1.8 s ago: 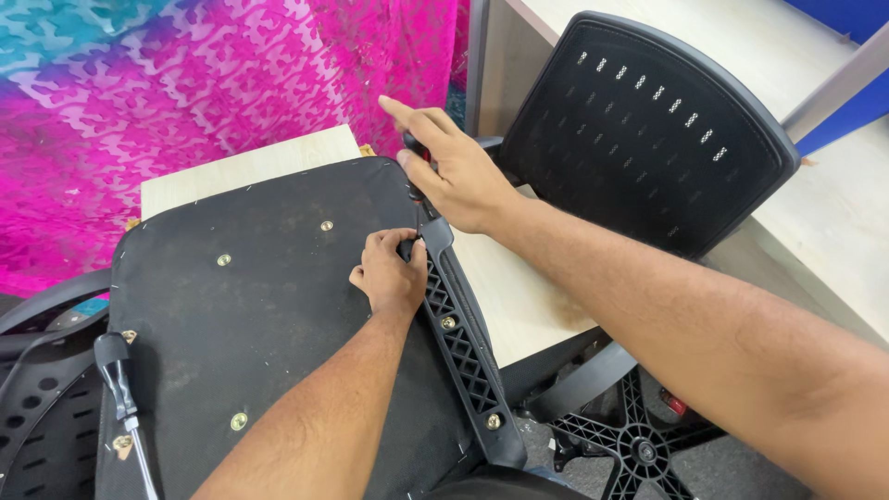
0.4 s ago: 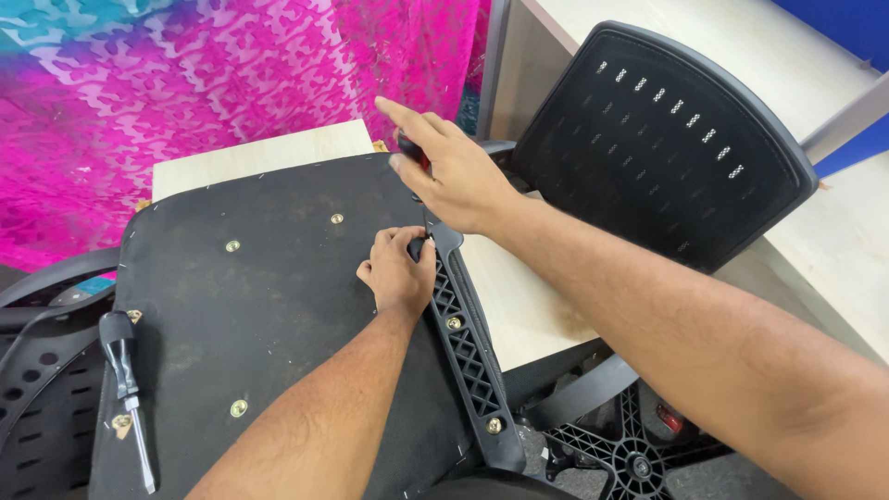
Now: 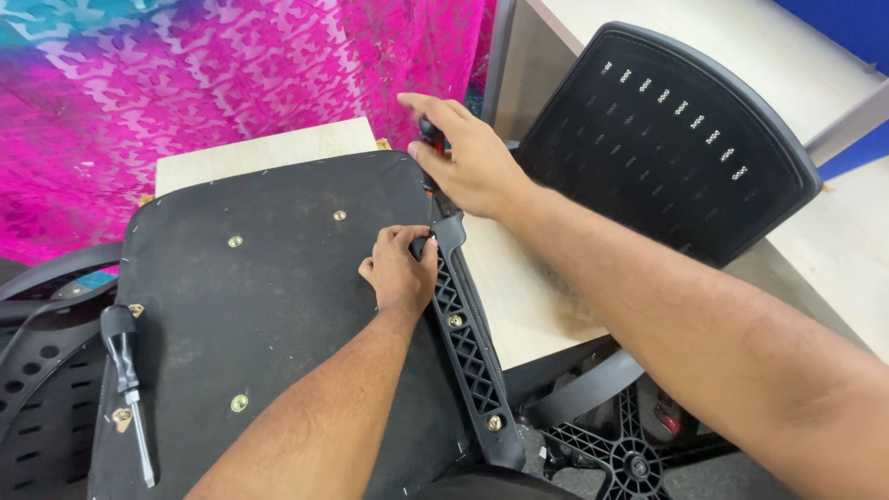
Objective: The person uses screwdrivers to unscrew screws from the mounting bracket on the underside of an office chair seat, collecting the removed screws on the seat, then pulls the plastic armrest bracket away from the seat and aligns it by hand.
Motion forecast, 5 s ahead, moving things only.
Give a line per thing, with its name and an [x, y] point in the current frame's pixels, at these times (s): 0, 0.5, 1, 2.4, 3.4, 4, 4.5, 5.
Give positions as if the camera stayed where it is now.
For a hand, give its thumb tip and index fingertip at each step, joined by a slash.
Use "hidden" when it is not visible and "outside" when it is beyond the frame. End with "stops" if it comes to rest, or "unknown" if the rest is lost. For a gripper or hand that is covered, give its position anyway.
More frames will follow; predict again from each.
left hand: [432, 245]/[427, 235] [432, 242]/[426, 232] [431, 243]/[424, 228] [432, 243]/[424, 230] [433, 245]/[427, 229] [432, 246]/[427, 231] [456, 201]/[436, 180] [458, 153]/[456, 165]
right hand: [407, 142]/[386, 88] [412, 149]/[402, 95] [410, 149]/[392, 103] [397, 167]/[400, 129] [417, 152]/[407, 102] [403, 167]/[402, 116] [419, 151]/[418, 122] [415, 145]/[405, 102]

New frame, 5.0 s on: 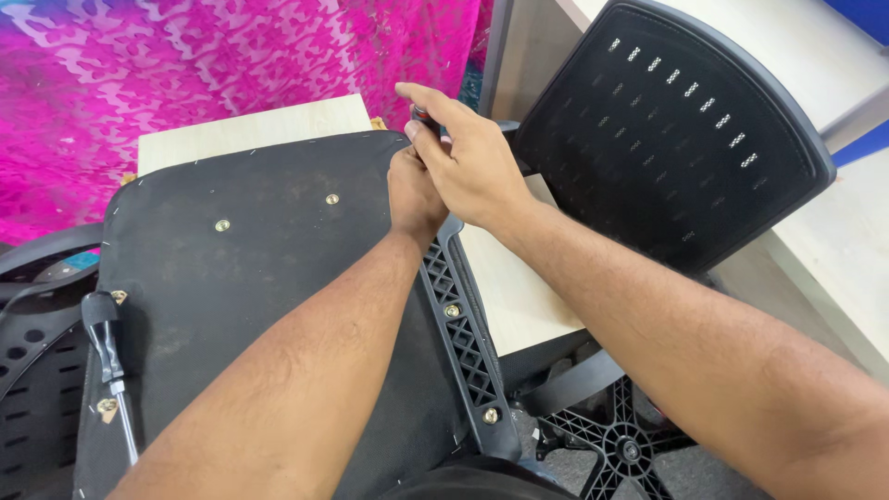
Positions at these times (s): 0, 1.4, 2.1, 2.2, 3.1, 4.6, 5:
left hand: [460, 142]/[457, 154] [446, 136]/[440, 140] [459, 130]/[460, 144] [455, 131]/[451, 149] [447, 130]/[448, 142] [461, 130]/[456, 138] [461, 133]/[463, 142]
right hand: [414, 132]/[405, 86] [411, 134]/[406, 87] [419, 127]/[409, 89] [422, 115]/[415, 84] [404, 138]/[402, 104] [408, 131]/[406, 99] [411, 128]/[407, 97]

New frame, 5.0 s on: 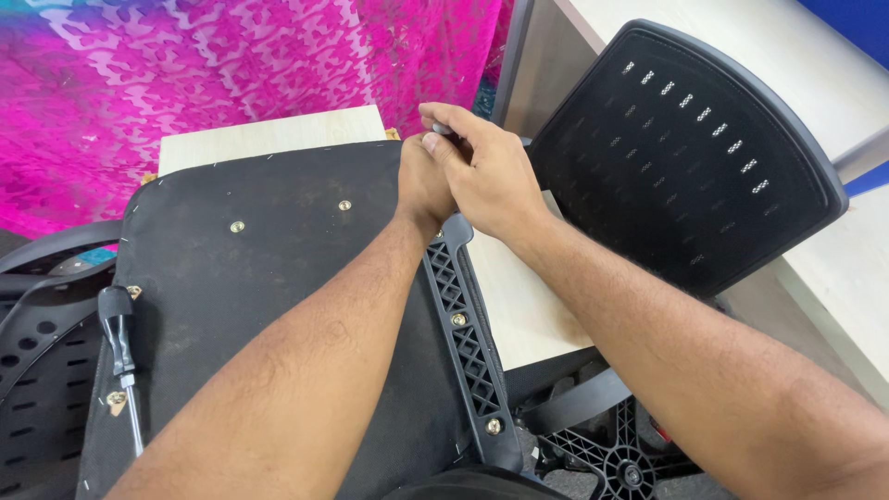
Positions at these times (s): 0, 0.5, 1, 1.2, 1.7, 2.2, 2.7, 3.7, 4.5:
left hand: [475, 145]/[476, 153] [478, 151]/[473, 157] [471, 141]/[470, 159] [473, 147]/[474, 158] [468, 142]/[461, 152] [463, 139]/[455, 156] [467, 136]/[465, 158] [464, 138]/[466, 151] [480, 145]/[477, 152]

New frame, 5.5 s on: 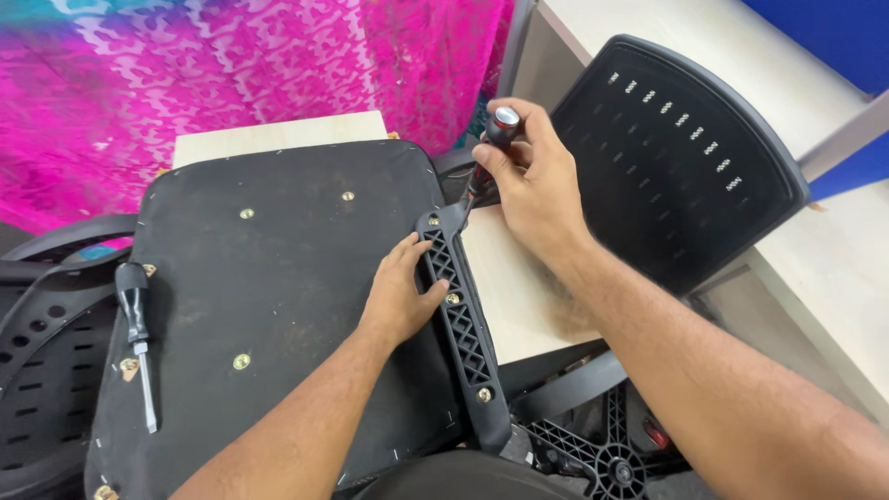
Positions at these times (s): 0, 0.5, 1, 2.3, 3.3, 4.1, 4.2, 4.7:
red and black screwdriver: [486, 161] [465, 237] [453, 246] [476, 233] [467, 248] [473, 251] [475, 258] [533, 388]
black chair seat with armrest bracket: [294, 292] [294, 292] [294, 292] [294, 292] [294, 292] [294, 292] [294, 292] [324, 287]
left hand: [444, 285]/[427, 241] [438, 297]/[437, 264] [432, 298]/[432, 265] [503, 243]/[499, 252] [504, 253]/[508, 257] [503, 257]/[508, 258] [506, 284]/[492, 224] [109, 319]/[125, 327]
right hand: [480, 154]/[494, 112] [461, 224]/[470, 193] [450, 230]/[462, 201] [444, 234]/[455, 195] [461, 242]/[462, 210] [457, 256]/[462, 216] [466, 252]/[466, 218] [484, 300]/[485, 311]

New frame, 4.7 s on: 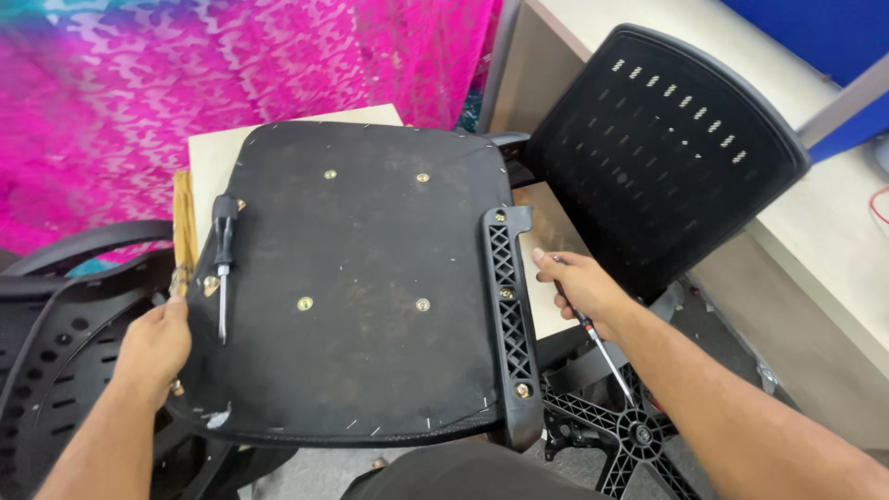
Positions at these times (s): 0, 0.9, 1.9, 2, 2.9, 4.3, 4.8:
red and black screwdriver: [588, 326] [546, 284] [591, 273] [587, 274] [575, 268] [574, 285] [573, 276]
black chair seat with armrest bracket: [364, 264] [350, 289] [364, 261] stops
left hand: [174, 295]/[183, 306] [173, 385]/[173, 402] [550, 355]/[529, 285] [550, 355]/[529, 286] [543, 336]/[543, 321] stops
right hand: [536, 250]/[533, 264] [497, 239]/[496, 240] [639, 197]/[611, 229] [637, 198]/[605, 227] [581, 247]/[580, 215] [553, 269]/[552, 226] [576, 270]/[567, 230]

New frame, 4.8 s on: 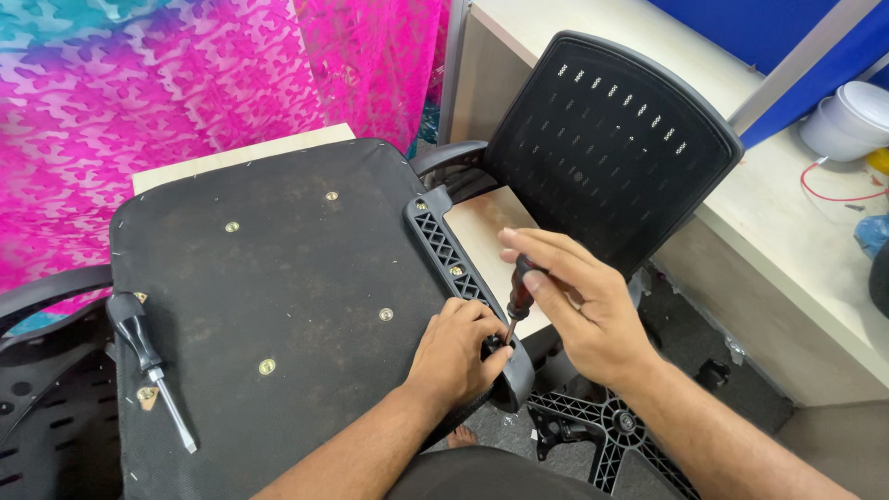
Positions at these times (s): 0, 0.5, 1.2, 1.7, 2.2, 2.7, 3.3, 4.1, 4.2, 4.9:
red and black screwdriver: [521, 293] [531, 303] [528, 300] [535, 302] [534, 292] [539, 305] [550, 303] [554, 312] [552, 305] [563, 324]
left hand: [506, 354]/[502, 341] [504, 356]/[505, 344] [506, 359]/[506, 345] [508, 359]/[509, 346] [505, 357]/[507, 345] [513, 360]/[508, 346] [508, 361]/[508, 351] [523, 360]/[515, 346] [526, 354]/[513, 342] [539, 353]/[524, 349]
right hand: [524, 287]/[511, 247] [515, 283]/[511, 247] [518, 288]/[506, 248] [544, 293]/[536, 253] [545, 280]/[521, 250] [536, 290]/[530, 255] [549, 297]/[543, 258] [544, 303]/[543, 272] [545, 305]/[545, 273] [550, 294]/[534, 273]

